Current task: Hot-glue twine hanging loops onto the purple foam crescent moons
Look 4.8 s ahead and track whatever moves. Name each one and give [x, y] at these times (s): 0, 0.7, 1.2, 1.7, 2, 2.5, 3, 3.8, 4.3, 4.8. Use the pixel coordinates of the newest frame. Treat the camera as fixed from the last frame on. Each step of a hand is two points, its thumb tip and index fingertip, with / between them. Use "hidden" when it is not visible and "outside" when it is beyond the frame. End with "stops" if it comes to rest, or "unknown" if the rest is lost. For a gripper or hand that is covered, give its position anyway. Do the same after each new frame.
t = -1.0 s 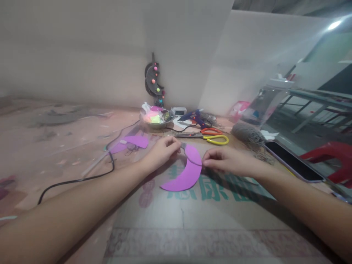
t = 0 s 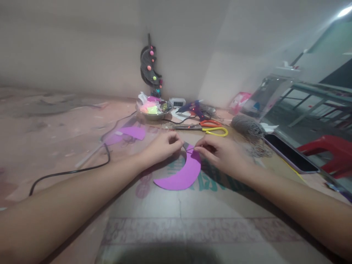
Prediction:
purple foam crescent moon: [190, 173] [190, 180] [191, 182] [196, 169] [201, 173] [204, 182] [203, 181] [202, 180] [203, 177] [203, 177]
gray twine strand: [189, 150] [189, 151] [190, 151] [189, 140] [190, 143] [192, 148] [190, 147] [191, 147] [187, 148] [190, 147]
left hand: [184, 143]/[180, 148] [185, 147]/[184, 152] [187, 149]/[184, 154] [186, 139]/[180, 146] [188, 143]/[183, 148] [193, 151]/[188, 156] [190, 145]/[186, 156] [189, 147]/[185, 155] [184, 137]/[181, 143] [189, 146]/[188, 142]
right hand: [195, 149]/[196, 151] [199, 144]/[196, 147] [196, 144]/[194, 147] [207, 135]/[205, 135] [197, 143]/[201, 152] [194, 149]/[200, 158] [194, 150]/[200, 159] [193, 150]/[199, 158] [194, 147]/[200, 156] [194, 147]/[200, 156]

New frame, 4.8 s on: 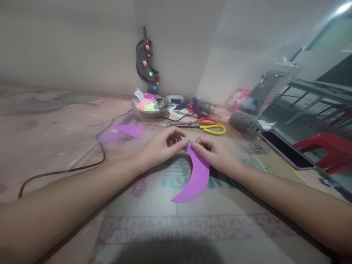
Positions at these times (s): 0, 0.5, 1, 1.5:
purple foam crescent moon: [200, 175] [200, 174] [198, 168] [201, 164]
gray twine strand: [187, 144] [188, 144] [186, 139] [185, 136]
left hand: [186, 144]/[186, 140] [185, 143]/[189, 145] [184, 139]/[180, 146] [185, 139]/[180, 147]

